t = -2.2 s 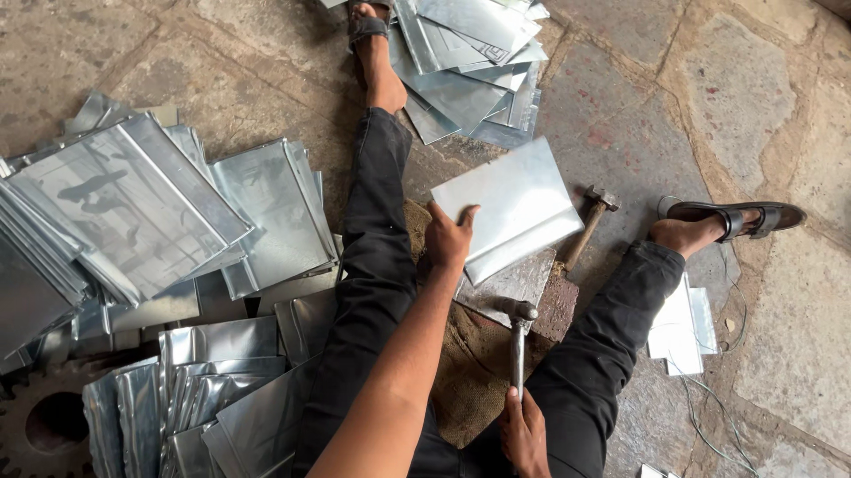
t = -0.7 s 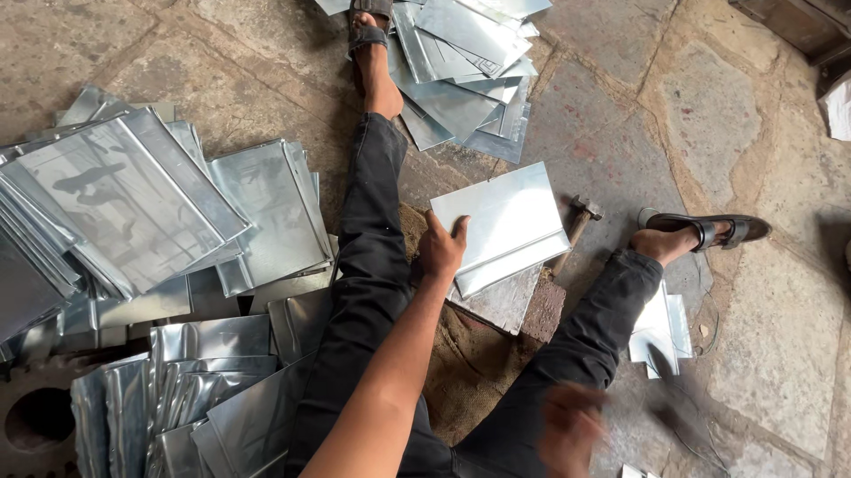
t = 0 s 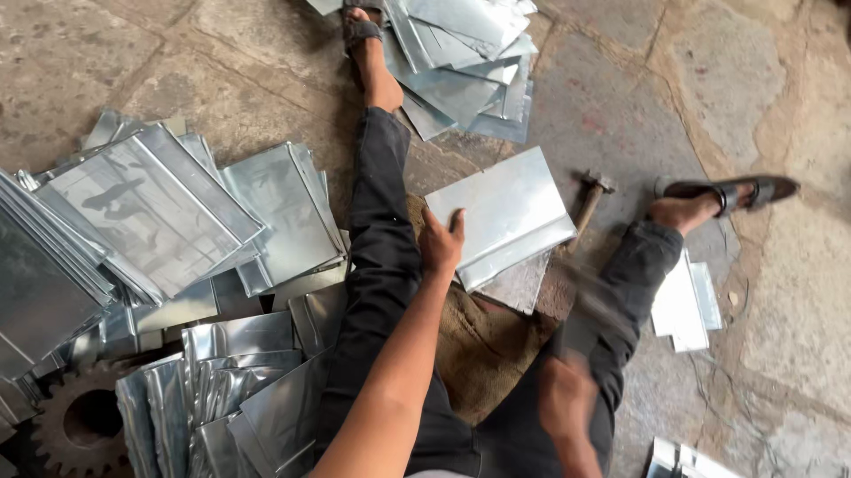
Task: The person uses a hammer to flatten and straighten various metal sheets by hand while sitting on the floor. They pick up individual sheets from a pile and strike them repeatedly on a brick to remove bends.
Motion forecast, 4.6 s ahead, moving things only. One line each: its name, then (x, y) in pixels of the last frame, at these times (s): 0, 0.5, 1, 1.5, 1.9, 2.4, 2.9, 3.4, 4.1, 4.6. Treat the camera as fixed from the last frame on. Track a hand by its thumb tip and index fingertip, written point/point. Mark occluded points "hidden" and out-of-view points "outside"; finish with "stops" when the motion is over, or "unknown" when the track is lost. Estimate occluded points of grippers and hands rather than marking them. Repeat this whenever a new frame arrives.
flat metal sheet with folded seam: (500, 218) (497, 217) (497, 230) (493, 232) (490, 251) (499, 235) (481, 232) (485, 230) (486, 237) (478, 236)
ball-peen hammer with steel handle: (582, 332) (813, 431) (553, 328) (659, 397) (538, 358) (541, 344) (774, 473) (613, 305) (632, 307) (605, 328)
left hand: (464, 213)/(426, 207) (464, 217)/(428, 215) (468, 224)/(427, 218) (463, 229)/(426, 228) (453, 235)/(421, 232) (470, 238)/(436, 237) (458, 241)/(423, 240) (456, 240)/(411, 230) (457, 246)/(420, 238) (450, 246)/(412, 246)
right hand: (570, 369)/(572, 380) (737, 427)/(694, 423) (572, 373)/(565, 392) (590, 394)/(580, 399) (542, 386)/(548, 389) (543, 378)/(530, 395) (749, 429)/(710, 401) (604, 375)/(590, 375) (629, 377)/(612, 384) (588, 363)/(583, 370)

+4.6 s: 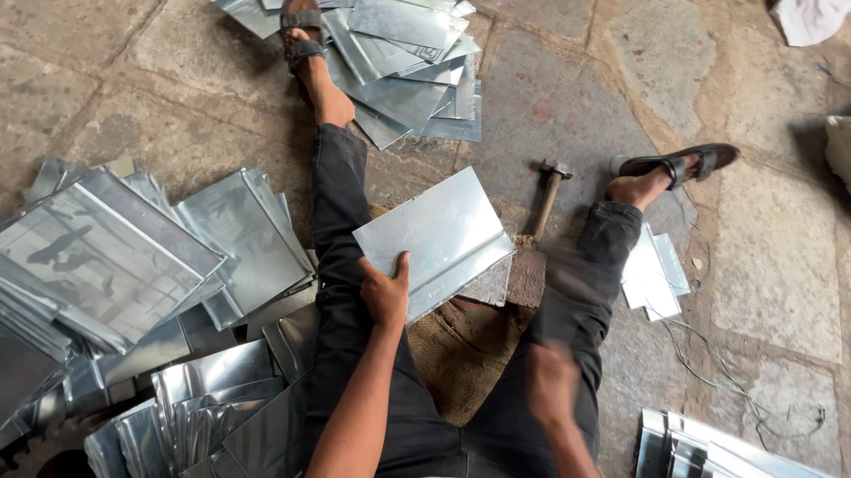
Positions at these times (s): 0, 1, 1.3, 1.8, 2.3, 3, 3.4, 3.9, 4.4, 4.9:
ball-peen hammer with steel handle: (564, 316) (654, 280) (789, 408) (685, 279) (548, 289) (531, 296) (753, 420) (690, 292) (532, 298) (780, 413)
right hand: (552, 353)/(549, 359) (647, 350)/(628, 365) (731, 419)/(688, 379) (674, 344)/(637, 352) (552, 326)/(540, 339) (547, 332)/(540, 351) (684, 413)/(649, 370) (655, 352)/(634, 351) (551, 345)/(540, 357) (729, 409)/(690, 373)

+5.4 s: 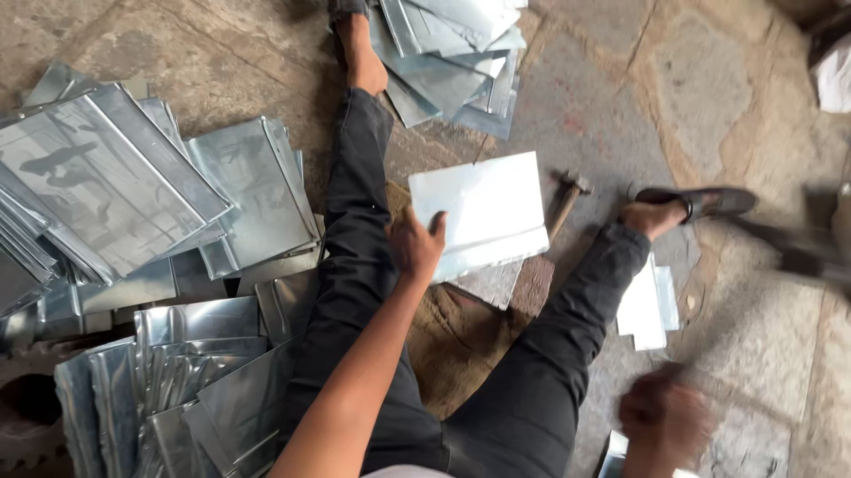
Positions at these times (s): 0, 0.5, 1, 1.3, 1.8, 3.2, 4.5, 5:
flat metal sheet with folded seam: (479, 215) (472, 212) (490, 217) (492, 220) (500, 207) stops
ball-peen hammer with steel handle: (731, 325) (533, 311) (749, 449) (556, 320) (652, 365) (648, 355) (716, 430) (565, 308)
left hand: (442, 215)/(408, 210) (443, 209)/(409, 204) (456, 210)/(427, 208) (458, 203)/(428, 197) (464, 202)/(435, 194) (450, 201)/(437, 203) (452, 200)/(438, 197) (453, 197)/(440, 196)
right hand: (670, 378)/(646, 380) (532, 354)/(532, 363) (682, 406)/(668, 394) (548, 363)/(541, 377) (581, 369)/(572, 370) (587, 381)/(574, 356) (670, 425)/(625, 411) (557, 375)/(540, 382)

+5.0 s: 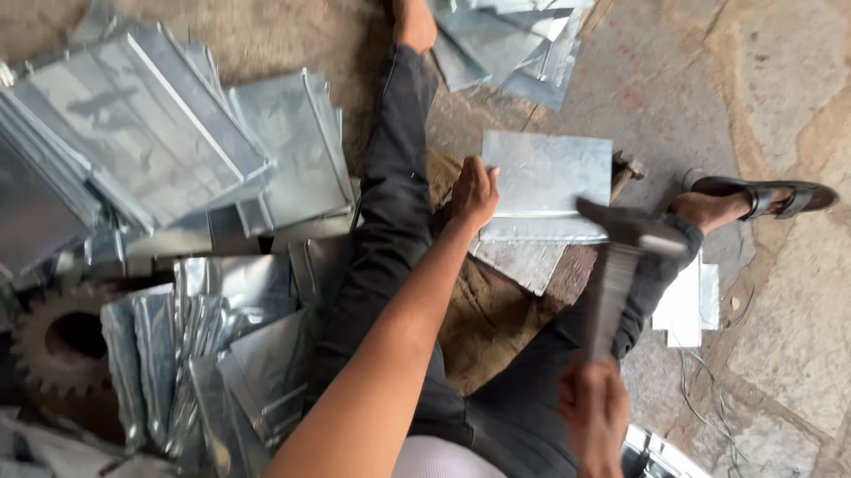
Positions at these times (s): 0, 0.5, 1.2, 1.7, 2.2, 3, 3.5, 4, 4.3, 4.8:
flat metal sheet with folded seam: (545, 187) (547, 189) (537, 186) (538, 183) (537, 187) (506, 202) (503, 200) (497, 203) (494, 206) (487, 211)
ball-peen hammer with steel handle: (609, 299) (545, 290) (579, 299) (547, 297) (521, 288) (598, 319) (591, 306) (582, 289) (604, 288) (592, 281)
left hand: (497, 167)/(483, 165) (494, 165)/(479, 158) (491, 167)/(477, 165) (494, 170)/(470, 155) (494, 177)/(472, 163) (455, 206)/(437, 201) (462, 210)/(425, 197) (458, 213)/(423, 201) (455, 220)/(420, 207) (449, 224)/(424, 217)
right hand: (591, 366)/(572, 369) (552, 344)/(542, 360) (563, 336)/(548, 349) (541, 337)/(533, 344) (526, 327)/(518, 347) (593, 326)/(579, 312) (578, 311)/(587, 290) (587, 290)/(594, 273) (602, 285)/(611, 270) (589, 279)/(599, 265)

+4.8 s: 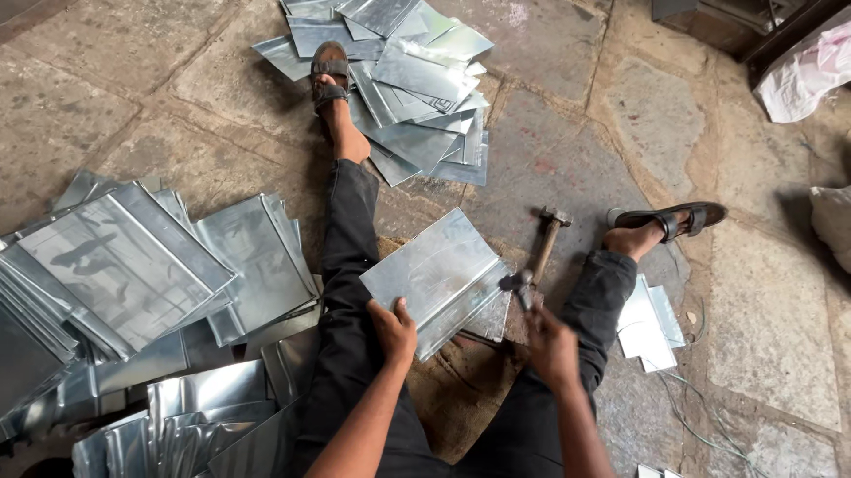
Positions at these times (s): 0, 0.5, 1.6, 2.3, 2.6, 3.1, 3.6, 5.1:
flat metal sheet with folded seam: (435, 281) (438, 284) (461, 299) (450, 315) (455, 295) (447, 283) (448, 259) (446, 246)
ball-peen hammer with steel handle: (535, 319) (553, 330) (554, 370) (554, 372) (554, 367) (546, 359) (535, 368) (527, 330)
left hand: (404, 300)/(381, 300) (397, 302)/(375, 301) (391, 314)/(366, 293) (393, 275)/(397, 252) (445, 248)/(455, 226) (477, 295)/(466, 264) (476, 264)/(469, 235) (470, 254)/(467, 228)
right hand: (530, 317)/(537, 304) (550, 332)/(556, 322) (557, 361)/(555, 352) (558, 363)/(555, 356) (556, 361)/(551, 355) (554, 354)/(536, 360) (524, 357)/(521, 365) (526, 345)/(516, 364)

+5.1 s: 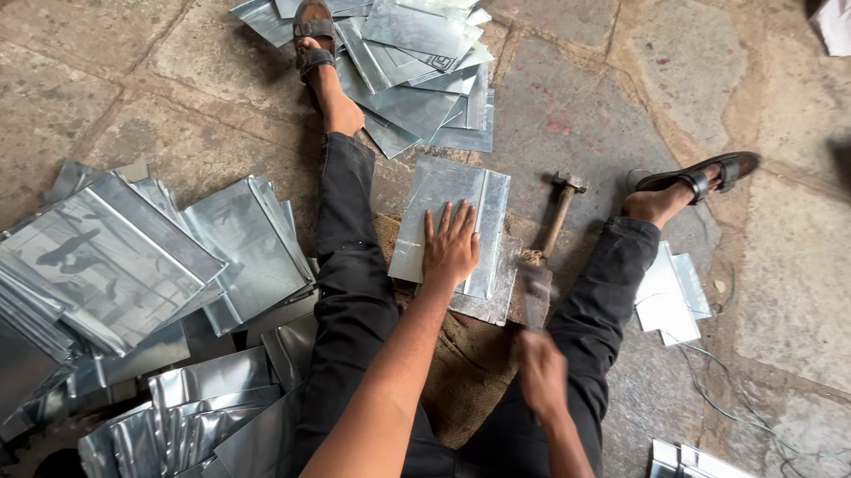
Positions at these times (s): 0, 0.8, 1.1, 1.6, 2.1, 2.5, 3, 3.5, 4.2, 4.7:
flat metal sheet with folded seam: (449, 227) (449, 220) (450, 234) (448, 244) (443, 274) (442, 280) (441, 281) (442, 279) (441, 284) (447, 298)
ball-peen hammer with steel handle: (535, 316) (585, 293) (542, 298) (573, 301) (526, 311) (528, 316) (561, 280) (538, 292) (563, 346) (556, 359)
left hand: (474, 234)/(471, 207) (475, 234)/(473, 207) (475, 235)/(473, 207) (473, 254)/(477, 224) (467, 284)/(472, 258) (470, 271)/(477, 239) (471, 265)/(475, 239) (475, 270)/(480, 243) (461, 290)/(467, 267) (387, 292)/(376, 265)
right hand: (533, 332)/(523, 351) (571, 323)/(550, 344) (537, 313)/(530, 342) (559, 310)/(542, 335) (537, 321)/(529, 338) (541, 324)/(534, 348) (554, 298)/(543, 321) (536, 304)/(534, 325) (570, 346)/(557, 375) (570, 368)/(572, 365)

